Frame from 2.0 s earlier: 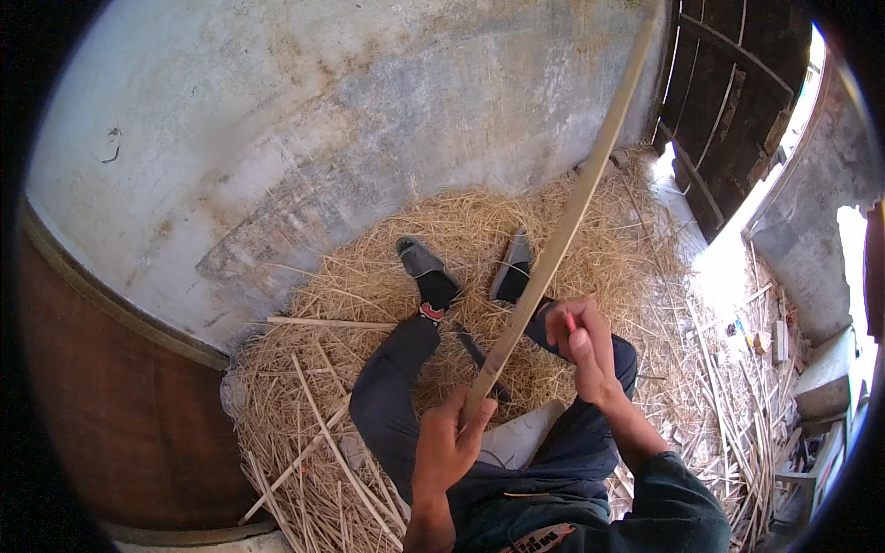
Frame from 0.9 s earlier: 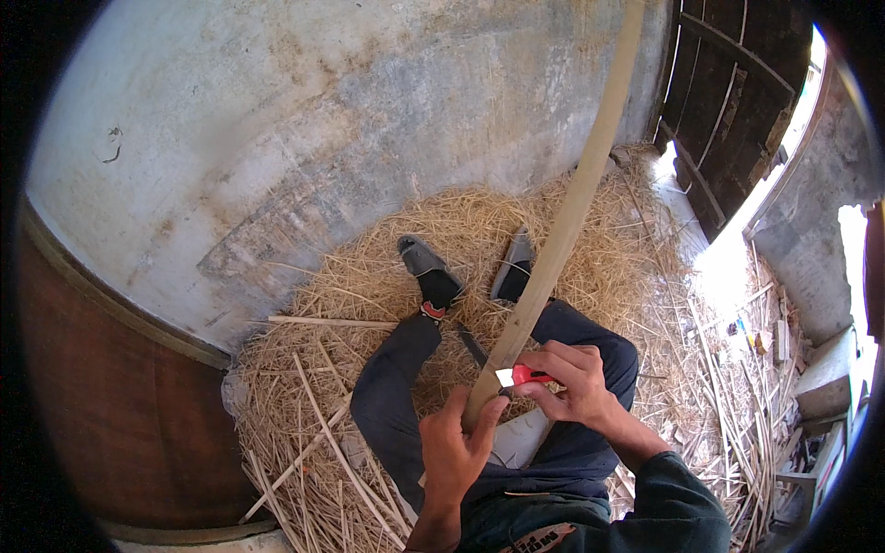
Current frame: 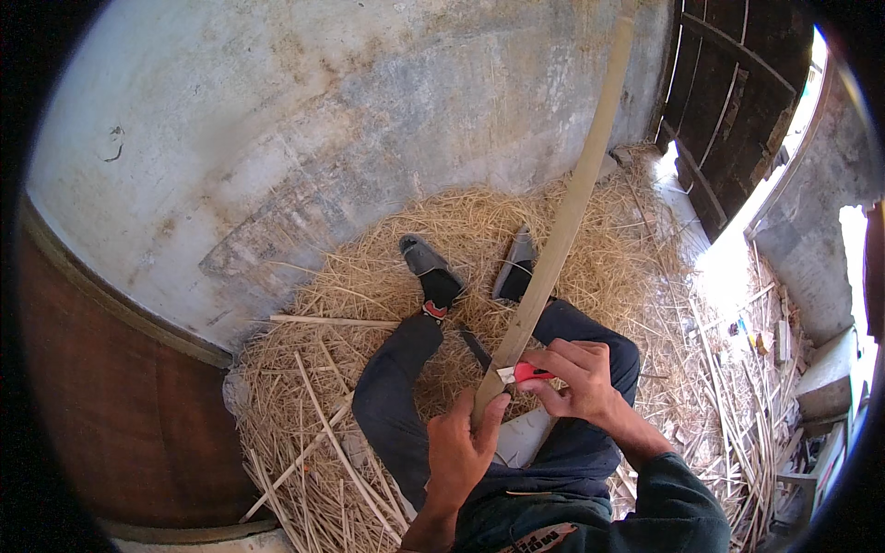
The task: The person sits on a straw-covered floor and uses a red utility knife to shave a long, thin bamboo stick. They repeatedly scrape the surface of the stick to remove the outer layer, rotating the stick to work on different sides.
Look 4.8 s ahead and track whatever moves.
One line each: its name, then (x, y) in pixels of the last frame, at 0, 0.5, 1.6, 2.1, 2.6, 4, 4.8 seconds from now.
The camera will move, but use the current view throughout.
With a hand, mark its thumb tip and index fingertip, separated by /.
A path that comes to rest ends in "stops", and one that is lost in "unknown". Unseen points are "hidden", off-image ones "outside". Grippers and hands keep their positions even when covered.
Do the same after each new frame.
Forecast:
long bamboo strip: (536, 293) (566, 300) (534, 295) (529, 299) (522, 301) (548, 304) (544, 310)
red utility knife: (528, 372) (605, 273) (567, 326) (519, 378) (519, 372) (590, 289) (601, 267)
left hand: (506, 397)/(485, 412) (502, 424)/(486, 437) (504, 396)/(483, 393) (517, 391)/(489, 381) (506, 389)/(488, 391) (485, 423)/(474, 427) (471, 431)/(458, 437)
right hand: (518, 387)/(523, 358) (594, 277)/(599, 265) (537, 333)/(538, 314) (510, 391)/(513, 364) (512, 384)/(514, 359) (577, 297)/(583, 282) (593, 274)/(598, 264)

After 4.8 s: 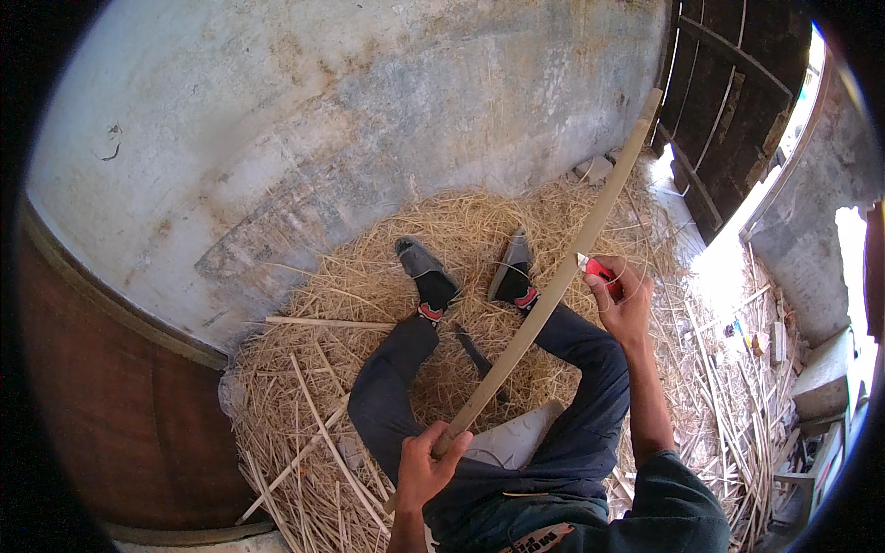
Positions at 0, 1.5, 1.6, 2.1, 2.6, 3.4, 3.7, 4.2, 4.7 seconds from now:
long bamboo strip: (541, 312) (531, 328) (531, 328) (529, 332) (527, 339) (524, 331) (524, 332) (529, 340) (524, 349)
red utility knife: (597, 270) (614, 251) (613, 251) (626, 236) (652, 218) (643, 237) (638, 243) (638, 252) (629, 253)
left hand: (469, 434)/(456, 439) (442, 447)/(432, 450) (440, 447)/(431, 452) (431, 452)/(421, 458) (412, 462)/(396, 471) (408, 465)/(387, 447) (434, 437)/(415, 405) (470, 404)/(471, 388) (471, 412)/(470, 396)
right hand: (590, 276)/(595, 266) (604, 253)/(611, 243) (603, 254)/(610, 242) (618, 240)/(625, 232) (643, 217)/(650, 212) (632, 240)/(638, 230) (628, 247)/(635, 236) (627, 258)/(636, 244) (619, 254)/(629, 243)

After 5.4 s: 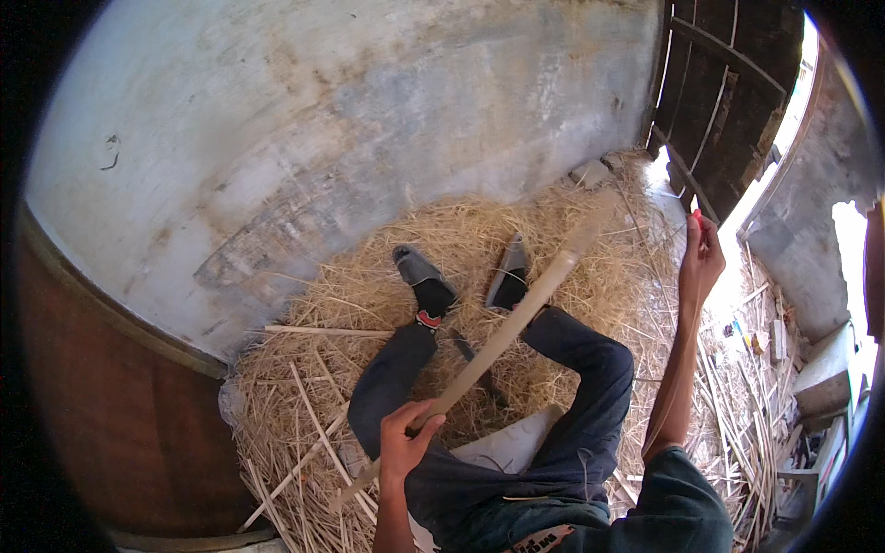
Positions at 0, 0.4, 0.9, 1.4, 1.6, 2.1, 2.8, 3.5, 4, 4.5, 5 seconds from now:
long bamboo strip: (494, 348) (468, 326) (500, 321) (484, 317) (478, 316) (457, 312) (503, 321) (524, 317) (524, 293) (534, 296) (529, 299)
red utility knife: (697, 218) (658, 247) (594, 294) (581, 437) (580, 430) (566, 342) (554, 326) (592, 286) (539, 356) (526, 365) (522, 368)
left hand: (443, 414)/(437, 399) (428, 409)/(423, 395) (446, 402)/(467, 395) (433, 398)/(457, 395) (429, 397)/(455, 395) (416, 396)/(441, 393) (457, 393)/(481, 389) (457, 415)/(467, 416) (469, 387)/(492, 380) (492, 389)/(494, 371) (509, 387)/(495, 365)
right hand: (690, 221)/(688, 216) (651, 248)/(658, 245) (578, 308)/(581, 291) (586, 453)/(580, 437) (583, 443)/(583, 432) (560, 350)/(561, 341) (528, 327)/(516, 309) (560, 281)/(550, 274) (526, 369)/(532, 343) (514, 381)/(519, 352) (512, 384)/(517, 357)

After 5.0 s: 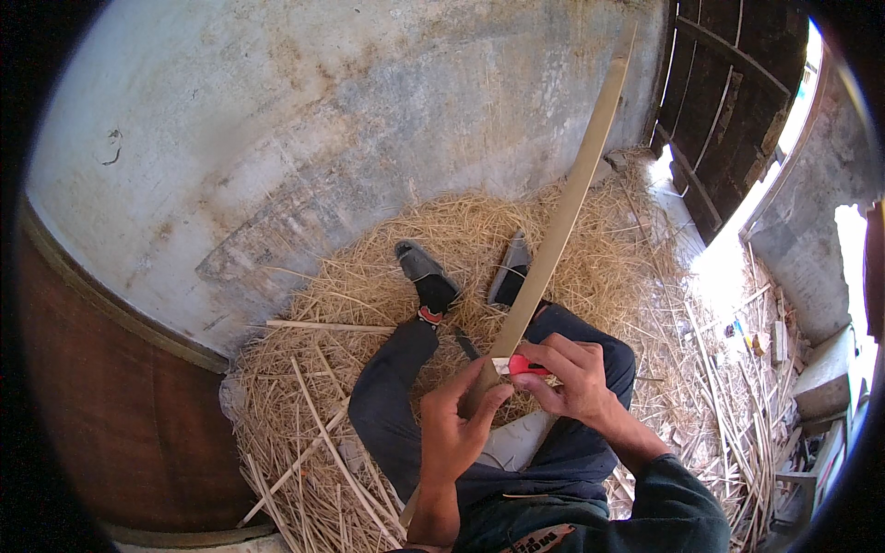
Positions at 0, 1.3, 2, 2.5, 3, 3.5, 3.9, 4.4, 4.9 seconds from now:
long bamboo strip: (530, 296) (532, 322) (524, 334) (486, 354) (454, 323) (503, 298) (515, 320) (514, 345) (482, 345)
red utility knife: (523, 365) (583, 286) (614, 185) (631, 184) (585, 242) (500, 364) (548, 289) (598, 203) (584, 265)
left hand: (510, 384)/(495, 361) (491, 412)/(488, 402) (477, 432)/(471, 421) (448, 437)/(441, 426) (427, 419)/(443, 414) (472, 394)/(482, 381) (478, 412)/(482, 400) (465, 442)/(474, 435) (446, 427)/(439, 416)
right hand: (513, 381)/(518, 354) (571, 296)/(578, 280) (609, 192)/(613, 190) (626, 189)/(631, 185) (581, 250)/(579, 244) (498, 376)/(500, 353) (539, 296)/(541, 280) (594, 204)/(595, 203) (576, 268)/(580, 262)

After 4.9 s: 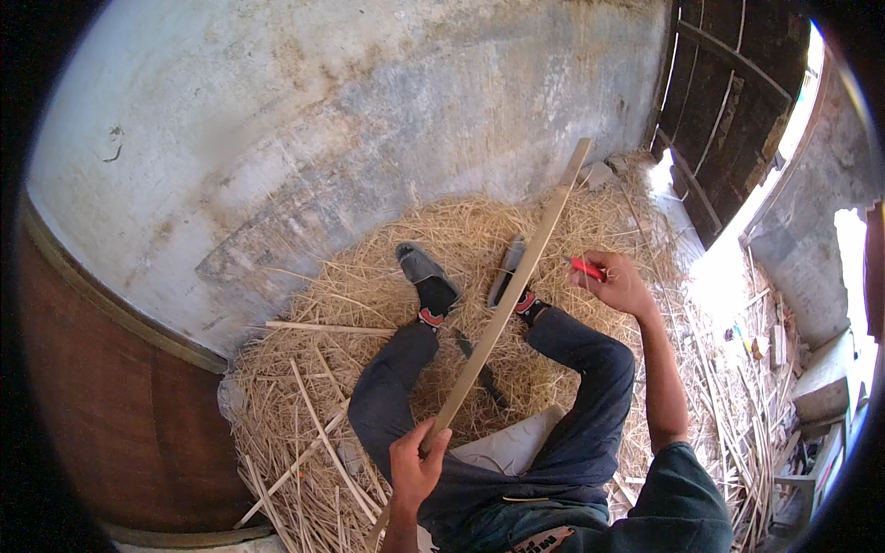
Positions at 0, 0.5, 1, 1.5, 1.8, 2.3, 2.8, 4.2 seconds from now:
long bamboo strip: (484, 348) (505, 344) (496, 339) (435, 320) (458, 315) (524, 329) (519, 309) (522, 337)
red utility knife: (586, 268) (620, 235) (623, 255) (650, 241) (626, 259) (592, 291) (557, 339) (583, 299)
left hand: (448, 429)/(440, 419) (446, 427)/(432, 415) (400, 430)/(394, 415) (373, 423)/(386, 425) (414, 414)/(428, 418) (476, 406)/(475, 400) (485, 399)/(477, 390) (493, 417)/(486, 414)
right hand: (578, 272)/(582, 266) (602, 226)/(596, 217) (606, 261)/(600, 264) (630, 248)/(626, 258) (602, 257)/(598, 251) (554, 289)/(552, 295) (544, 350)/(549, 326) (575, 306)/(575, 295)

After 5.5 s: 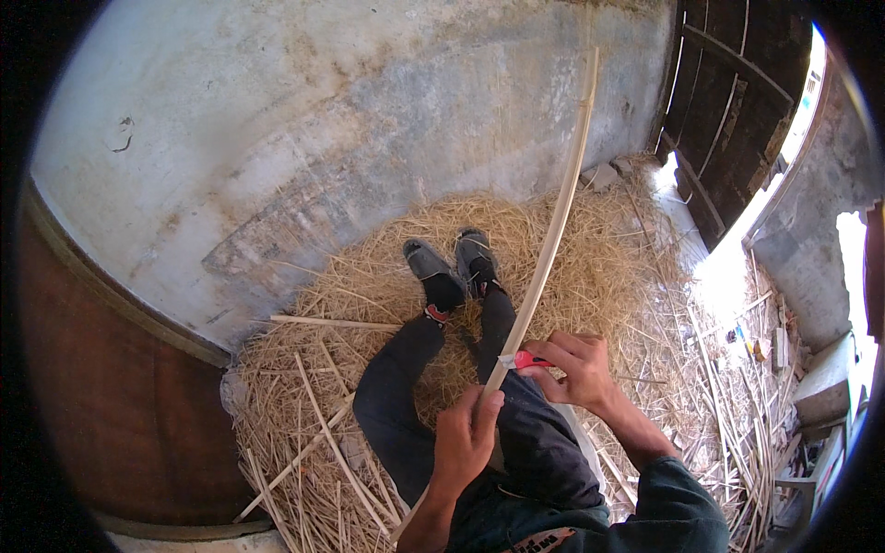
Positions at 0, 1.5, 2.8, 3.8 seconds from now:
long bamboo strip: (524, 318) (527, 323) (520, 339) (555, 365)
red utility knife: (528, 359) (535, 361) (607, 268) (621, 309)
left hand: (497, 394)/(494, 401) (509, 394)/(497, 398) (461, 438)/(447, 419) (512, 417)/(516, 394)
right hand: (524, 370)/(528, 349) (528, 372)/(531, 351) (595, 274)/(601, 257) (625, 320)/(607, 308)

